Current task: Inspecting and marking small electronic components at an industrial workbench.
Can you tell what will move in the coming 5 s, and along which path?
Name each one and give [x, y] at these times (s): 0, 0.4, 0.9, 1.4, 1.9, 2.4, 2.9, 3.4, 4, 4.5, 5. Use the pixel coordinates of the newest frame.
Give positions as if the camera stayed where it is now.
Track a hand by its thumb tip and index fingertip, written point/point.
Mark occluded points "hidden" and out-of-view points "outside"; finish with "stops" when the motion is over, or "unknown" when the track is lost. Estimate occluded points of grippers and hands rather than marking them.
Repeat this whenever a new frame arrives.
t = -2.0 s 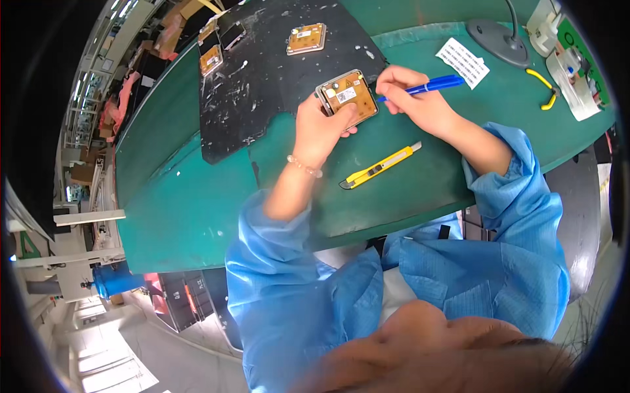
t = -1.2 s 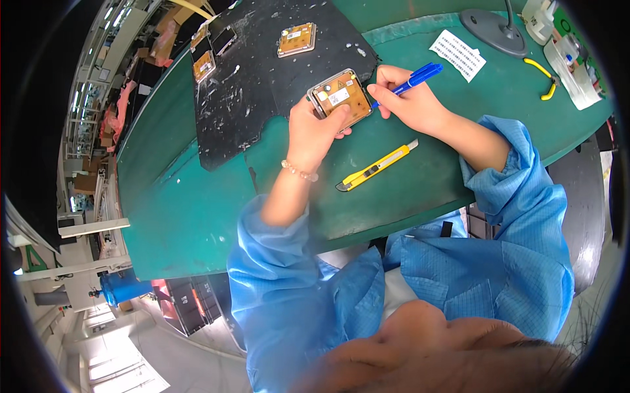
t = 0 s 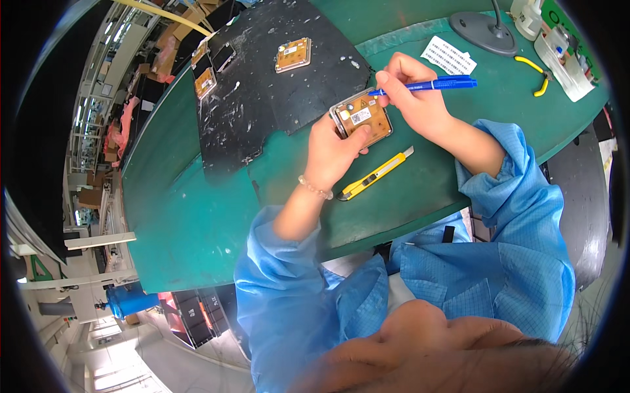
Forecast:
blue marker pen: [423, 85] [411, 103] [405, 102] [429, 91] [390, 119] [396, 112] [405, 117] [409, 114] [403, 127] [399, 132] [394, 137]
square display module with orange circuit board: [361, 119] [369, 123] [368, 121] [365, 118] [349, 111] [364, 94] [360, 97] [364, 96] [359, 108] [357, 113] [355, 118]
left hand: [368, 128]/[362, 113] [377, 132]/[369, 118] [376, 133]/[367, 121] [371, 129]/[365, 113] [352, 120]/[350, 104] [321, 110]/[341, 91] [347, 117]/[329, 82] [352, 117]/[329, 87] [365, 127]/[348, 90] [372, 134]/[357, 91] [368, 124]/[362, 98]
right hand: [376, 75]/[391, 87] [361, 101]/[382, 104] [357, 100]/[377, 104] [398, 58]/[379, 49] [373, 136]/[342, 78] [369, 128]/[357, 49] [368, 136]/[356, 53] [369, 137]/[363, 56] [364, 145]/[356, 68] [365, 146]/[353, 76] [362, 150]/[349, 86]

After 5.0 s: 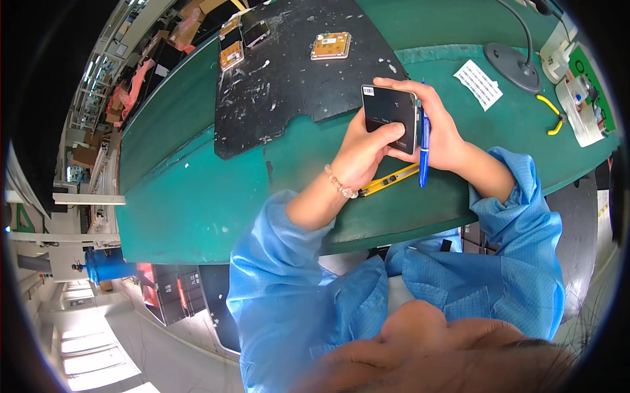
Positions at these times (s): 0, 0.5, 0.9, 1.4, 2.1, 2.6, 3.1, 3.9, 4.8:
blue marker pen: [424, 143] [435, 143] [424, 136] [410, 140] [446, 122] [447, 115] [450, 112] [441, 105] [443, 96]
square display module with orange circuit board: [390, 118] [397, 117] [395, 119] [384, 132] [409, 41] [448, 10] [451, 9] [308, 131] [332, 135]
left hand: [402, 126]/[396, 101] [380, 112]/[373, 87] [379, 110]/[386, 103] [387, 118]/[387, 106] [405, 36]/[401, 32] outside [452, 1]/outside [304, 126]/[303, 113] [334, 127]/[331, 121]
right hand: [389, 150]/[394, 87] [396, 156]/[402, 80] [396, 153]/[392, 76] [400, 154]/[376, 95] [416, 115]/[433, 63] [436, 95]/[441, 67] [440, 92]/[445, 65] [424, 83]/[422, 81] unknown

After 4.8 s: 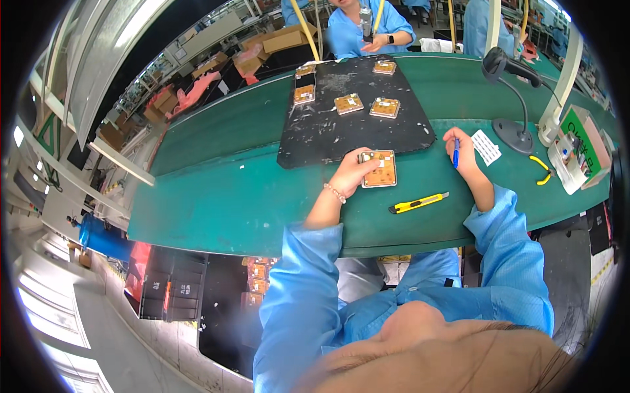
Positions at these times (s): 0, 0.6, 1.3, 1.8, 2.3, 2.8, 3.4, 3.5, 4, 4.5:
blue marker pen: [458, 155] [458, 153] [477, 137] [484, 121] [470, 144] [452, 145] [433, 141] [430, 140] [426, 157] [441, 153]
square display module with orange circuit board: [377, 169] [385, 171] [249, 330] [279, 341] hidden hidden hidden hidden hidden hidden
square display module with orange circuit board: [348, 103] [348, 103] [348, 103] [348, 103] [348, 103] [348, 103] [347, 109] [340, 106] [400, 137] [408, 149]
left hand: [380, 163]/[378, 159] [388, 165]/[387, 161] [238, 333]/[240, 331] [268, 340]/[268, 345] [254, 333]/[247, 336] [286, 153]/[275, 138] [350, 117]/[339, 97] [348, 116]/[336, 99] [406, 151]/[386, 122] [395, 146]/[389, 134]

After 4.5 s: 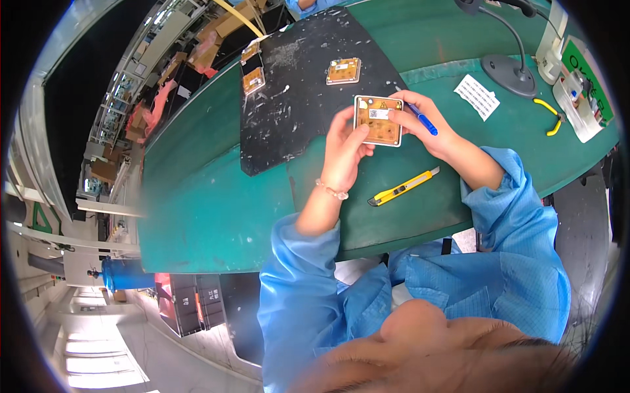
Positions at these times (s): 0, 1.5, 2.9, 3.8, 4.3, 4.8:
square display module with orange circuit board: [378, 121] [360, 130] [381, 142] [395, 150] stops
left hand: [360, 123]/[351, 107] [363, 129]/[364, 128] [383, 142]/[384, 138] [399, 153]/[397, 148] stops
right hand: [391, 113]/[386, 105] [383, 119]/[397, 132] [392, 109]/[406, 122] [385, 115]/[401, 124] stops

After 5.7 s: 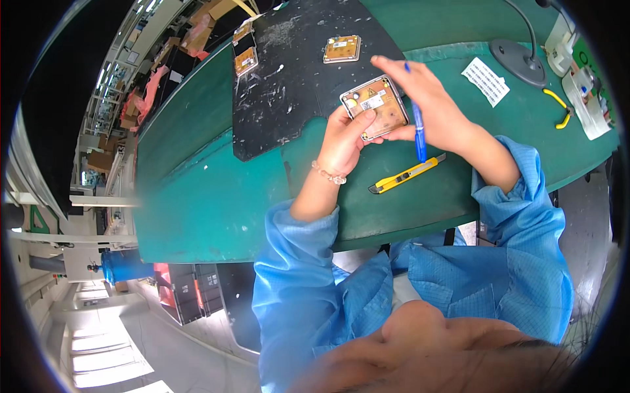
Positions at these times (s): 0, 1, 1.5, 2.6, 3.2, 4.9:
blue marker pen: [416, 116] [428, 139] [477, 139] [476, 143] [477, 126] [496, 66]
square display module with orange circuit board: [375, 108] [351, 109] [431, 16] [449, 5] [349, 76] [307, 306]
left hand: [371, 111]/[377, 99] [346, 99]/[349, 85] [438, 7]/[433, 1] outside [348, 66]/[348, 59] [310, 300]/[308, 301]
right hand: [391, 124]/[378, 61] [404, 137]/[396, 104] [461, 115]/[463, 119] [462, 114]/[468, 120] [461, 99]/[463, 105] [486, 59]/[485, 56]

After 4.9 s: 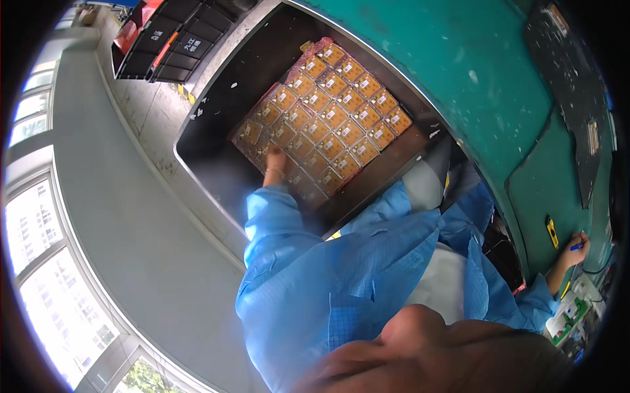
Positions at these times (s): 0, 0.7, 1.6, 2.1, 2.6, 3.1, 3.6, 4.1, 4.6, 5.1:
blue marker pen: [577, 247] [480, 338] [481, 346] [468, 353] [433, 369] [221, 382] [594, 226] [581, 228] stops
black divider sheet: [495, 348] [495, 348] [474, 367] [463, 360] [433, 340] [292, 224] [238, 121] [304, 139] [308, 120] [330, 116]
left hand: [286, 147]/[282, 145] [409, 138]/[410, 130] [462, 140]/[466, 135] [332, 144]/[333, 136] [138, 268]/[129, 270] [128, 292]/[100, 291] [202, 211]/[206, 204] [309, 204]/[312, 206] [313, 191]/[316, 187] [322, 173]/[323, 171]
right hand: [581, 239]/[581, 237] [486, 335]/[491, 344] [485, 348]/[485, 352] unknown

